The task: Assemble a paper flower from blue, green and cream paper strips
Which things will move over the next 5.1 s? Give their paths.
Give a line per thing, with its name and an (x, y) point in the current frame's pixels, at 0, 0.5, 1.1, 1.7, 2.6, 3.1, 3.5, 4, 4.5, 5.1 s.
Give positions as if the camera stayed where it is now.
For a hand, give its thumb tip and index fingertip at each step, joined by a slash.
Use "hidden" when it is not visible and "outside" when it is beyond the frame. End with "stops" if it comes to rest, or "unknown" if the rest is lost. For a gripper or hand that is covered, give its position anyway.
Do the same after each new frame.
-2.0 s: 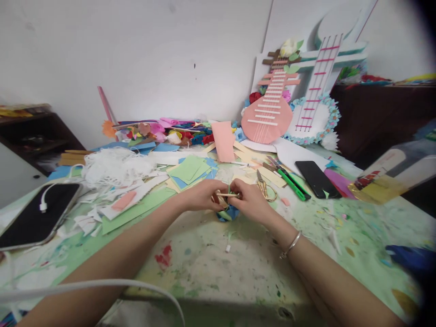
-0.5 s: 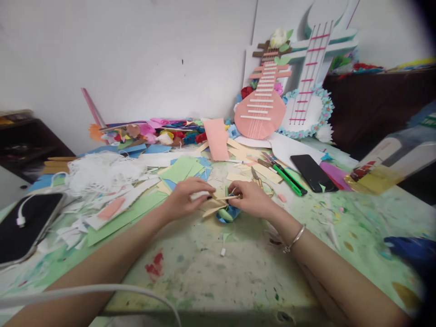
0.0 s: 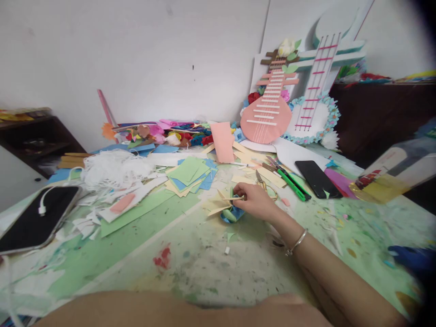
blue, green and cream paper flower: (228, 209) (226, 204) (226, 207) (226, 204) (229, 202) (225, 215) (225, 217) (230, 218) (230, 220) (228, 222)
right hand: (235, 200)/(234, 196) (234, 196)/(233, 187) (231, 199)/(229, 191) (231, 202)/(229, 193) (233, 203)/(224, 195) (229, 206)/(225, 196) (232, 206)/(223, 198) (239, 204)/(237, 202) (237, 208)/(243, 205) (236, 211)/(243, 208)

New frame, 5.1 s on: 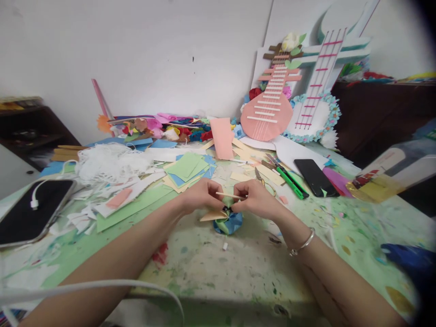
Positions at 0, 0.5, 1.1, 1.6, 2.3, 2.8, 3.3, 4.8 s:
blue, green and cream paper flower: (227, 219) (225, 224) (224, 228) (222, 222) (221, 216) (219, 221) (215, 219) (223, 211)
left hand: (226, 210)/(222, 203) (224, 216)/(226, 209) (221, 215)/(223, 210) (221, 208)/(219, 204) (220, 204)/(218, 202) (222, 207)/(223, 204) (215, 209)/(218, 204) (225, 203)/(219, 196)
right hand: (235, 208)/(242, 205) (237, 213)/(241, 211) (235, 213)/(242, 210) (233, 208)/(239, 206) (233, 203)/(240, 205) (237, 210)/(239, 211) (231, 210)/(233, 212) (232, 199)/(235, 199)

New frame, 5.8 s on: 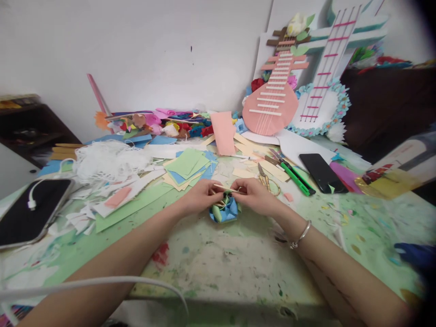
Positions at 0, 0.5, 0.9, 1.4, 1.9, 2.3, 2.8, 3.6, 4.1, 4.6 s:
blue, green and cream paper flower: (224, 208) (224, 208) (226, 202) (223, 205) (222, 205) (224, 204) (223, 201) (221, 203) (222, 204) (223, 199)
thin wooden stick: (234, 191) (235, 191) (235, 185) (236, 188) (233, 191) (233, 190) (233, 182) (229, 190) (228, 188) (222, 188)
left hand: (228, 198)/(227, 199) (225, 198)/(224, 201) (225, 191)/(229, 191) (226, 197)/(225, 198) (224, 197)/(224, 198) (224, 193)/(226, 194) (224, 190)/(226, 192) (224, 194)/(225, 194) (223, 191)/(224, 194) (222, 188)/(223, 190)

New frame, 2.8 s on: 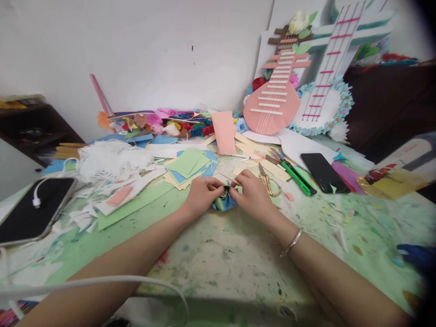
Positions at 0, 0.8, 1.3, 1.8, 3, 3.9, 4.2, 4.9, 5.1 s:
blue, green and cream paper flower: (223, 200) (221, 202) (222, 203) (224, 198) (224, 201) (221, 201) (219, 205) (221, 212) (220, 202)
thin wooden stick: (234, 181) (229, 190) (228, 187) (222, 187) (216, 184) (230, 187) (230, 186) (230, 182) (230, 181)
left hand: (224, 189)/(226, 191) (224, 193)/(225, 193) (223, 190)/(224, 193) (222, 188)/(223, 189) (222, 187)/(222, 192) (226, 187)/(225, 189) (223, 191)/(225, 194) (219, 202)/(224, 205) (219, 195)/(223, 196)
right hand: (233, 187)/(233, 190) (234, 193)/(237, 197) (233, 191)/(236, 194) (232, 188)/(233, 190) (234, 190)/(219, 186) (230, 188)/(232, 192) (229, 191)/(231, 196) (226, 190)/(225, 196) (236, 176)/(230, 174)

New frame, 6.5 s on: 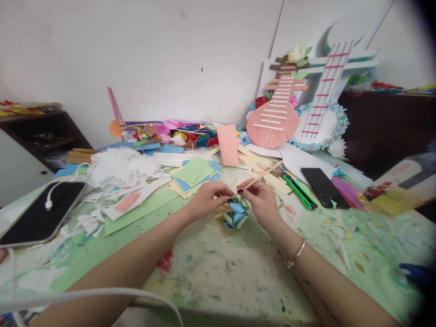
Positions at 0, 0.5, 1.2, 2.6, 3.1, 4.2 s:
blue, green and cream paper flower: (235, 213) (233, 216) (226, 216) (234, 216) (230, 215) (233, 210)
thin wooden stick: (258, 179) (255, 181) (254, 181) (258, 188) stops
left hand: (231, 198)/(235, 198) (225, 203)/(229, 201) (227, 208)/(229, 206) (228, 203)/(228, 205) (224, 203)/(222, 204) (230, 198)/(232, 202)
right hand: (239, 189)/(241, 190) (236, 193)/(236, 192) (234, 194)/(235, 193) (234, 199)/(234, 198) (233, 199)/(231, 196) (237, 197)/(235, 195)

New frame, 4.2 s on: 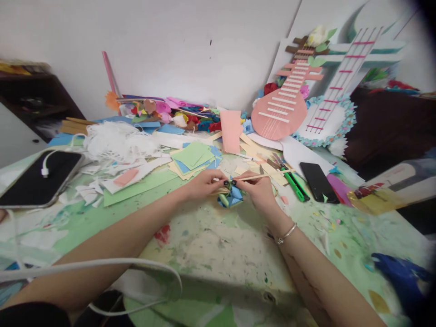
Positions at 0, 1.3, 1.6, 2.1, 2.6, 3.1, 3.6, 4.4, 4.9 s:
thin wooden stick: (259, 176) (258, 177) (259, 178) (257, 177) (258, 175) (257, 177) (255, 177) (258, 173) (254, 165)
left hand: (229, 182)/(230, 187) (230, 184)/(226, 189) (229, 184)/(226, 189) (230, 186)/(226, 190) (228, 185)/(224, 188) (226, 187)/(224, 189) (229, 177)/(232, 179) (225, 178)/(230, 181) (226, 176)/(228, 178)
right hand: (236, 182)/(234, 180) (235, 185)/(236, 179) (234, 185)/(237, 178) (234, 186)/(237, 180) (234, 176)/(233, 180) (234, 180)/(230, 181) (233, 181)/(230, 181) (255, 166)/(242, 180) (244, 175)/(244, 181)

